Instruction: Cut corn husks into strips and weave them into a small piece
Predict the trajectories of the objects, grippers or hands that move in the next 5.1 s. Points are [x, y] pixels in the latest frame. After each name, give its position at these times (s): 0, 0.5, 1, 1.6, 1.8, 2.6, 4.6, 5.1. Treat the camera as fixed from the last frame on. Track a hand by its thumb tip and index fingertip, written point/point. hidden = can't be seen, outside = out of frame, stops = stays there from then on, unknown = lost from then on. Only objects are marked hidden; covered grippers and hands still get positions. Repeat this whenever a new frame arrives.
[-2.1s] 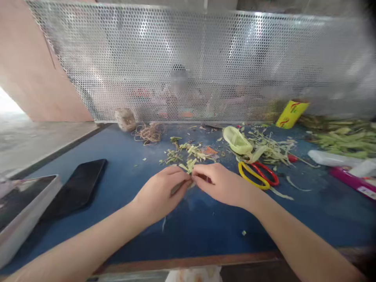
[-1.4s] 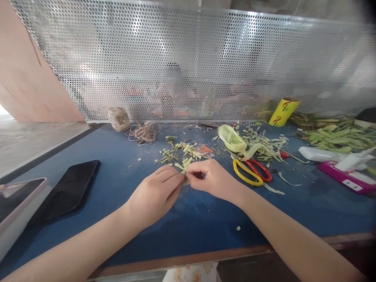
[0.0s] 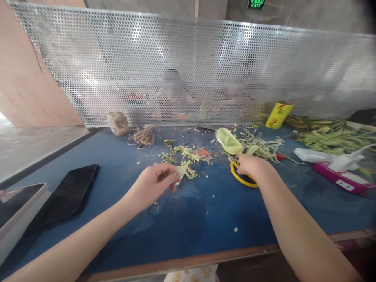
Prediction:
pale green corn husk strip: [178, 176] [176, 177] [156, 171] [153, 172] [152, 173] [158, 180] [149, 175] [157, 177]
red and yellow handled scissors: [241, 171] [238, 162] [214, 172] [210, 176] [210, 175] [209, 178] [241, 144] [241, 147]
left hand: [180, 175]/[179, 182] [180, 175]/[179, 182] [167, 155]/[166, 161] [165, 155]/[163, 161] [164, 154]/[162, 159] [173, 162]/[170, 165] [163, 154]/[158, 160] [170, 158]/[168, 161]
right hand: [238, 170]/[240, 166] [237, 165]/[240, 165] [208, 176]/[221, 172] [203, 185]/[218, 177] [203, 186]/[217, 177] [201, 186]/[215, 179] [232, 140]/[238, 149] [225, 145]/[234, 153]

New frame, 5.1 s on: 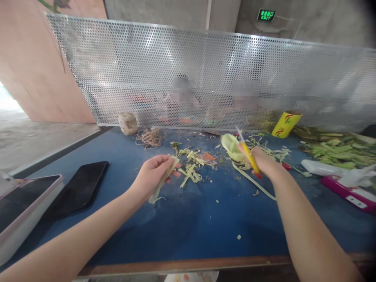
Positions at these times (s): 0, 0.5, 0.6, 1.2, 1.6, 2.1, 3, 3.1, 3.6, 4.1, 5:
pale green corn husk strip: [165, 177] [175, 181] [178, 180] [185, 193] [191, 194] [191, 195] [193, 197] [194, 197] [194, 203] [197, 200] [198, 196]
red and yellow handled scissors: [248, 154] [228, 169] [233, 165] stops
left hand: [179, 159]/[176, 162] [181, 162]/[177, 165] [182, 164]/[177, 167] [188, 173]/[181, 174] [190, 175]/[185, 172] [191, 174]/[189, 179] [190, 176]/[186, 181] [190, 176]/[187, 181] [190, 178]/[189, 181] stops
right hand: [232, 151]/[240, 159] [222, 159]/[228, 161] [209, 155]/[212, 157] [188, 180]/[187, 173] [194, 177]/[186, 174] [194, 177]/[189, 176] [197, 180]/[191, 181] [197, 179]/[192, 181] [198, 180]/[191, 184] [194, 183]/[191, 173] [196, 181]/[190, 181]

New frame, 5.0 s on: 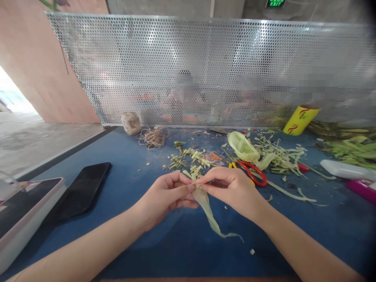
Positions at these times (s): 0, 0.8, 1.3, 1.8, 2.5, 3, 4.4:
pale green corn husk strip: [205, 205] [203, 207] [197, 203] [198, 186] [201, 199] [203, 206] [202, 203]
left hand: [197, 186]/[191, 188] [198, 188]/[192, 186] [205, 193]/[198, 187] [201, 194]/[198, 192] [209, 205]/[207, 201] [199, 181]/[200, 186] [197, 179]/[199, 193]
right hand: [202, 187]/[195, 187] [200, 189]/[196, 181] [202, 180]/[199, 181] [210, 167]/[208, 171] [212, 166]/[210, 170] [203, 181]/[201, 179] [199, 185]/[197, 181]

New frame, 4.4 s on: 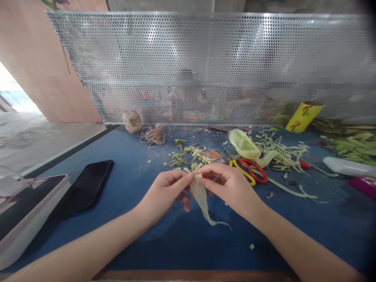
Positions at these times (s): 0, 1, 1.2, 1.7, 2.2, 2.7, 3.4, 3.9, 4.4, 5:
pale green corn husk strip: [201, 199] [198, 207] [197, 209] [203, 210] [203, 208] [204, 206] [203, 206] [205, 205] [206, 205] [208, 203]
left hand: [197, 175]/[198, 189] [201, 183]/[198, 191] [200, 184]/[196, 190] [200, 184]/[201, 193] [202, 187]/[199, 191] [200, 184]/[200, 191] [201, 188]/[199, 189] [200, 185]/[199, 187] [201, 188]/[199, 188] [202, 190]/[197, 185]
right hand: [199, 181]/[197, 178] [203, 182]/[201, 184] [206, 185]/[199, 187] [206, 183]/[205, 185] [205, 184]/[199, 178] [207, 185]/[200, 186] [201, 186]/[198, 184] [202, 186]/[203, 185] [202, 187]/[201, 186] [201, 188]/[200, 187]

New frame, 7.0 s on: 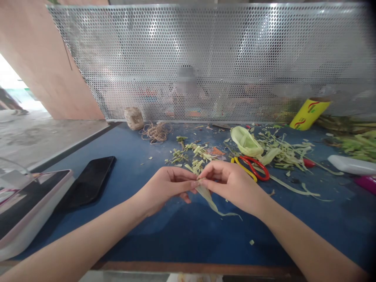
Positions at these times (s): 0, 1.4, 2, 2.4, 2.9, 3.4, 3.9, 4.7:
pale green corn husk strip: [207, 197] [211, 200] [209, 197] [211, 198] [208, 199] [206, 193] [207, 199] [213, 207]
left hand: [202, 185]/[201, 182] [200, 186]/[204, 178] [202, 189]/[203, 180] [201, 187]/[204, 178] [201, 186]/[203, 178] [205, 189]/[205, 180] [204, 185]/[201, 188] [202, 179]/[198, 191]

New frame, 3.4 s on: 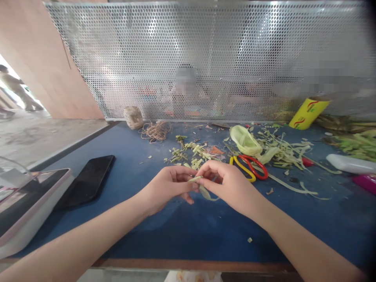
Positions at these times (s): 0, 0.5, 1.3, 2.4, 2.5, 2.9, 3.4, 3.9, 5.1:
pale green corn husk strip: [204, 192] [206, 198] [211, 205] [202, 202] [203, 204] [202, 203] [201, 201] [198, 192] [200, 189]
left hand: [203, 188]/[203, 179] [202, 184]/[199, 187] [200, 177]/[196, 189] [201, 186]/[197, 189] [202, 187]/[197, 190] [201, 183]/[196, 188] [201, 186]/[194, 184] [200, 182]/[194, 182] [199, 184]/[195, 174]

